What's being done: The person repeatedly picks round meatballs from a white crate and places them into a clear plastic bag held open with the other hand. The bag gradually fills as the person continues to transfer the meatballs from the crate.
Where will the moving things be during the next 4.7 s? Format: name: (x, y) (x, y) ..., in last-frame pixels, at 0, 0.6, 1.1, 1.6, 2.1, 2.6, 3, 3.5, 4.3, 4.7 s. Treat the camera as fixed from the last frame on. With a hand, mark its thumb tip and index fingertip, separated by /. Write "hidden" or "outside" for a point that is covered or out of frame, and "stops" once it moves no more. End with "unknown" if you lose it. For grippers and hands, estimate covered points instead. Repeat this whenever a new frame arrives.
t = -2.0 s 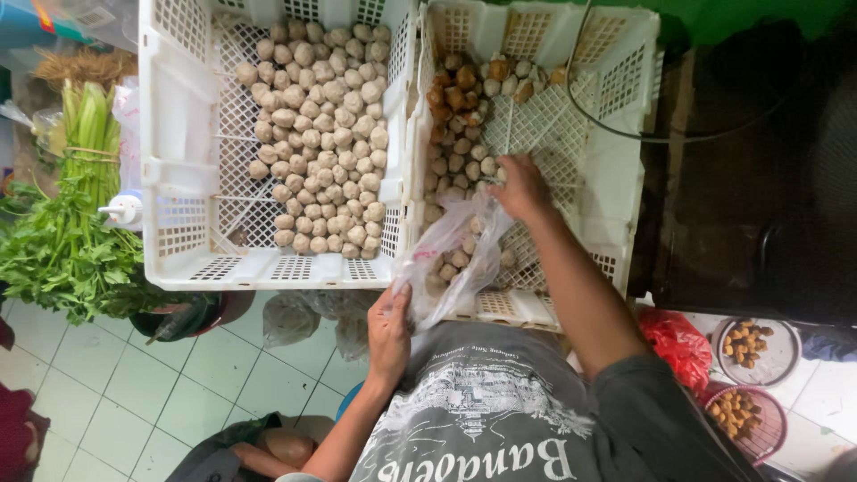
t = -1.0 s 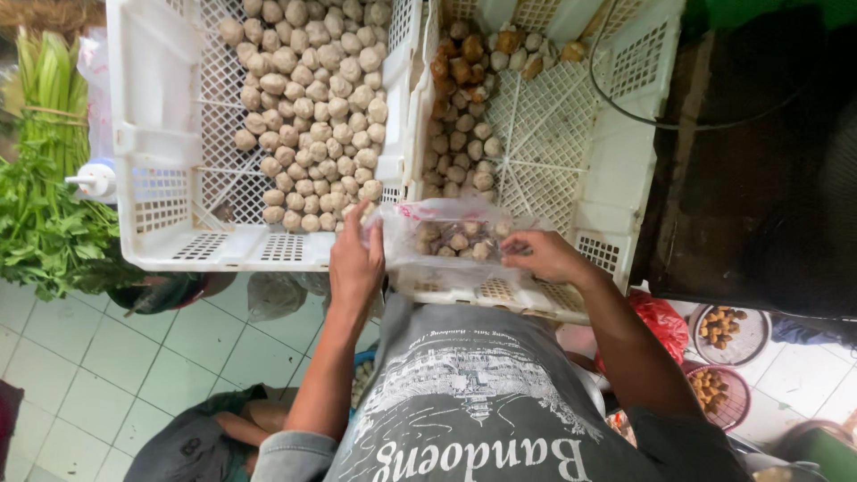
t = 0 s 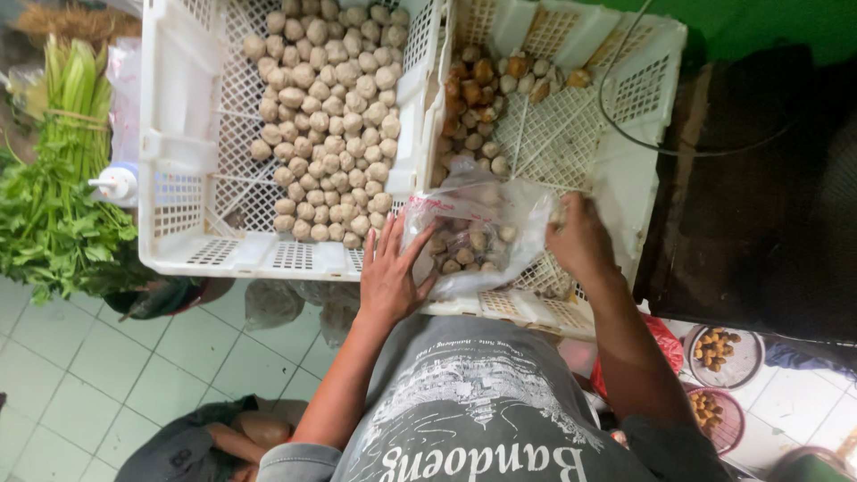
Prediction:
clear plastic bag: (475, 234) (469, 229) (462, 223) (464, 230) (451, 227) (462, 231) (467, 231) (470, 226) (468, 231) (455, 225)
round beige meatball: (499, 165) (499, 165) (499, 165) (499, 165) (499, 165) (490, 150) (530, 210) hidden hidden hidden
round beige meatball: hidden hidden hidden hidden hidden hidden hidden hidden (514, 170) (496, 256)
left hand: (436, 276)/(432, 220) (435, 275)/(434, 216) (505, 250)/(501, 209) (520, 299)/(536, 286) (526, 300)/(533, 283) (526, 308)/(526, 291) (534, 312)/(537, 292) (532, 309)/(532, 291) (537, 315)/(524, 308) (492, 297)/(479, 271)
right hand: (552, 226)/(568, 200) (539, 197)/(540, 180) (556, 211)/(564, 195) (512, 200)/(497, 177) (482, 240)/(466, 221) (496, 177)/(493, 156) (551, 198)/(533, 196) (539, 162)/(536, 156) (502, 173)/(509, 159) (520, 268)/(506, 259)

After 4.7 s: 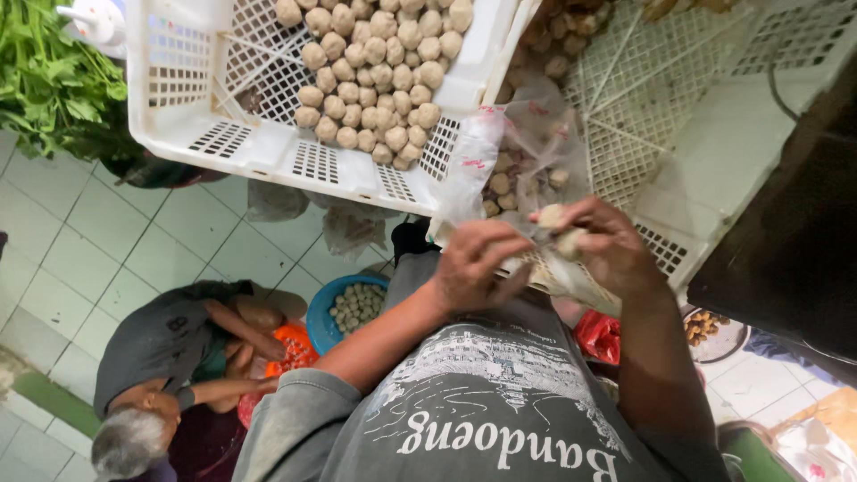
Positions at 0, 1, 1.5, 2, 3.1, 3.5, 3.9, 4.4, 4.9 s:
clear plastic bag: (516, 171) (507, 197) (518, 195) (522, 176) (484, 189) (498, 190) (516, 180) (514, 187) (534, 188)
round beige meatball: hidden (559, 130) (581, 121) (489, 196) hidden hidden hidden hidden hidden
left hand: (535, 263)/(532, 233) (451, 209)/(469, 186) (464, 217)/(456, 180) (452, 183)/(474, 170) (553, 276)/(564, 264) (564, 284)/(584, 280) (514, 276)/(536, 257) (470, 231)/(441, 160) (462, 191)/(472, 196)
right hand: (577, 237)/(563, 224) (573, 197)/(580, 173) (574, 128)/(580, 104) (509, 201)/(513, 176) (521, 216)/(500, 207) (534, 213)/(516, 192) (609, 178)/(606, 152) (547, 150)/(540, 127) (660, 155)/(634, 145)

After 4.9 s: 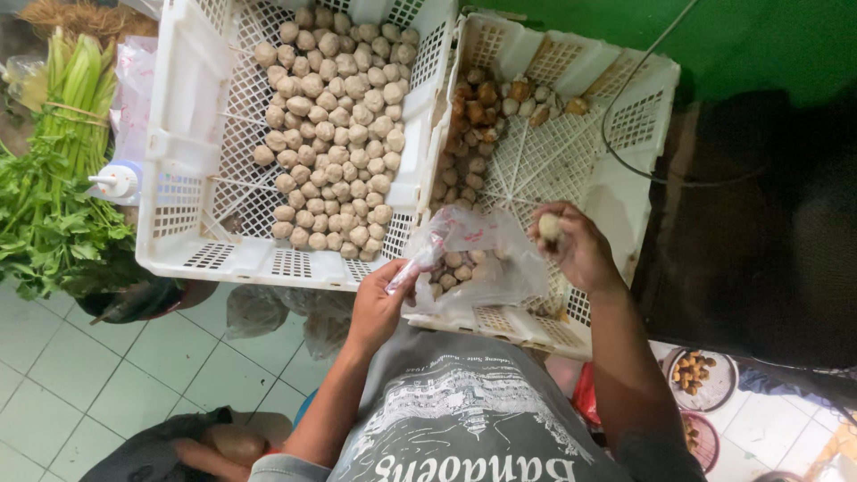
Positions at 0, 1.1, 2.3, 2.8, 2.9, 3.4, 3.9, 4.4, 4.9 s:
clear plastic bag: (475, 261) (456, 254) (452, 279) (462, 308) (457, 296) (459, 271) (449, 279) (462, 266) (460, 271)
round beige meatball: hidden hidden hidden hidden hidden hidden (493, 202) (492, 203) (467, 288)
left hand: (417, 272)/(428, 276) (408, 285)/(418, 274) (435, 358)/(445, 346) (438, 420)/(451, 399) (437, 402)/(454, 377) (444, 325)/(446, 339) (397, 305)/(378, 273) (415, 302)/(420, 290) (414, 300)/(424, 318)
right hand: (566, 221)/(546, 217) (487, 180)/(495, 163) (490, 315)/(479, 296) (485, 214)/(467, 191) (486, 229)/(472, 195) (508, 274)/(494, 269) (514, 318)/(496, 299) (486, 211)/(491, 191) (478, 296)/(471, 297)

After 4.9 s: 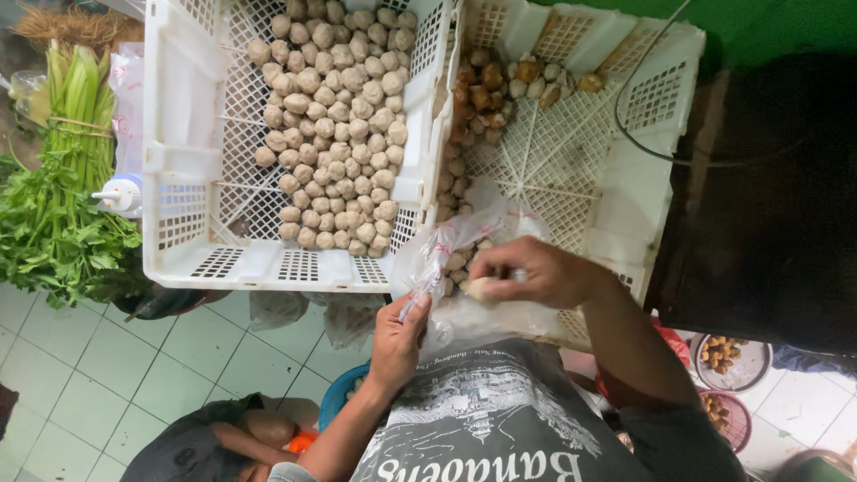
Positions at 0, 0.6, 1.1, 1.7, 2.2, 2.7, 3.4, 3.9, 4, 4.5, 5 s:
clear plastic bag: (469, 268) (460, 279) (462, 271) (457, 273) (444, 278) (450, 269) (451, 281) (452, 268) (456, 265) (469, 275) (460, 262)
left hand: (423, 299)/(434, 317) (405, 321)/(415, 340) (417, 312)/(420, 340) (409, 340)/(417, 349) (375, 338)/(384, 311) (422, 330)/(418, 356) (412, 359)/(424, 337) (430, 332)/(434, 349) (439, 333)/(437, 349) (416, 357)/(428, 352) (433, 336)/(425, 355)
right hand: (486, 297)/(480, 296) (460, 200)/(467, 180) (538, 274)/(525, 258) (466, 193)/(458, 171) (490, 160)/(505, 159) (445, 292)/(440, 270) (466, 174)/(447, 158) (517, 296)/(493, 270) (474, 312)/(460, 282) (486, 156)/(485, 123) (488, 168)/(489, 140)

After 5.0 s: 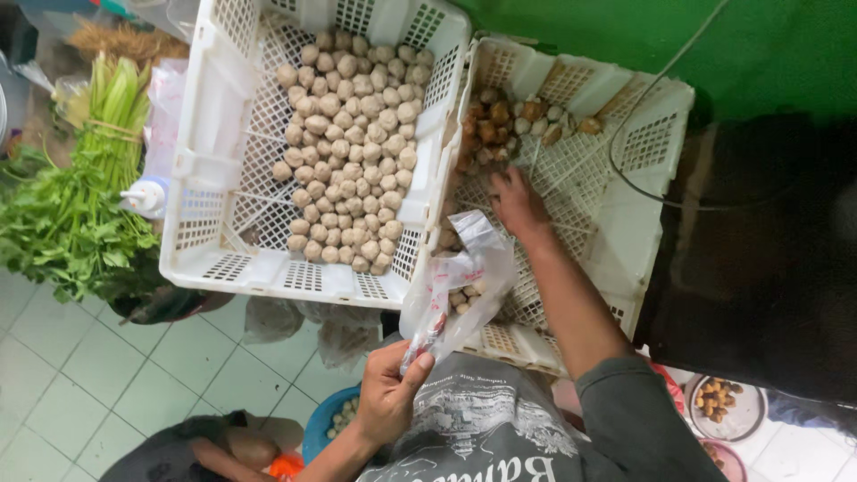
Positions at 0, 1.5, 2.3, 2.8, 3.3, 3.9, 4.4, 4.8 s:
clear plastic bag: (458, 284) (458, 313) (460, 340) (452, 302) (455, 300) (444, 317) (446, 298) (443, 317)
left hand: (427, 353)/(417, 372) (453, 405)/(434, 419) outside/(411, 478) (422, 402)/(422, 411) (398, 388)/(396, 406) (378, 413)/(382, 428) (391, 393)/(387, 415) (387, 417)/(386, 432)
right hand: (490, 199)/(492, 173) (484, 229)/(484, 218) (465, 229)/(456, 206) (470, 199)/(467, 189) (459, 359)/(444, 316) (500, 237)/(494, 223) (456, 333)/(445, 320) (480, 257)/(467, 242)

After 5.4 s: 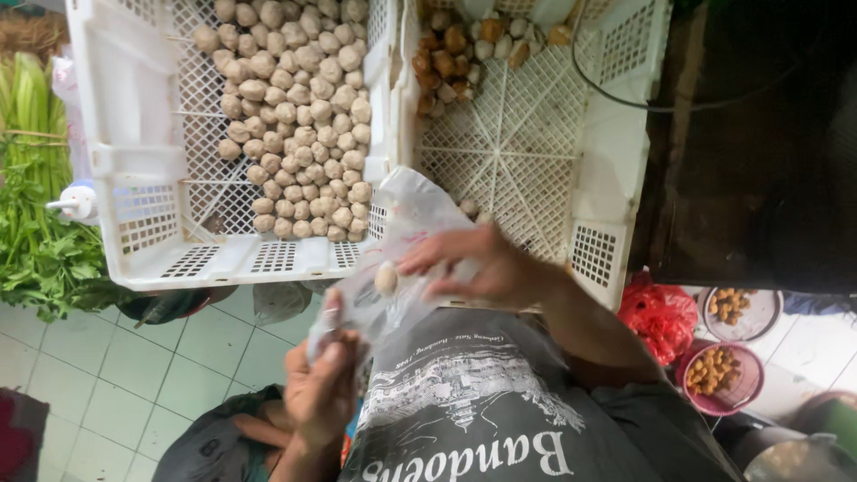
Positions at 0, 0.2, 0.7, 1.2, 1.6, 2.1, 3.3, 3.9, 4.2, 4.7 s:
clear plastic bag: (408, 254) (401, 275) (438, 263) (538, 177) (533, 138) (510, 160) (486, 178) (489, 174) (488, 167) (481, 168)
left hand: (333, 349)/(352, 321) (293, 377)/(304, 312) (389, 354)/(386, 372) (609, 250)/(605, 274) (555, 153)/(551, 177) (556, 145)/(560, 160) (462, 204)/(471, 216) (548, 160)/(555, 165) (517, 110)/(523, 108) (483, 124)/(490, 146)
right hand: (434, 294)/(416, 274) (486, 215)/(485, 202) (485, 278)/(465, 251) (612, 283)/(614, 238) (552, 219)/(547, 197) (537, 256)/(514, 258) (534, 160)/(523, 154) (571, 178)/(556, 170) (472, 262)/(459, 267) (462, 267)/(474, 264)

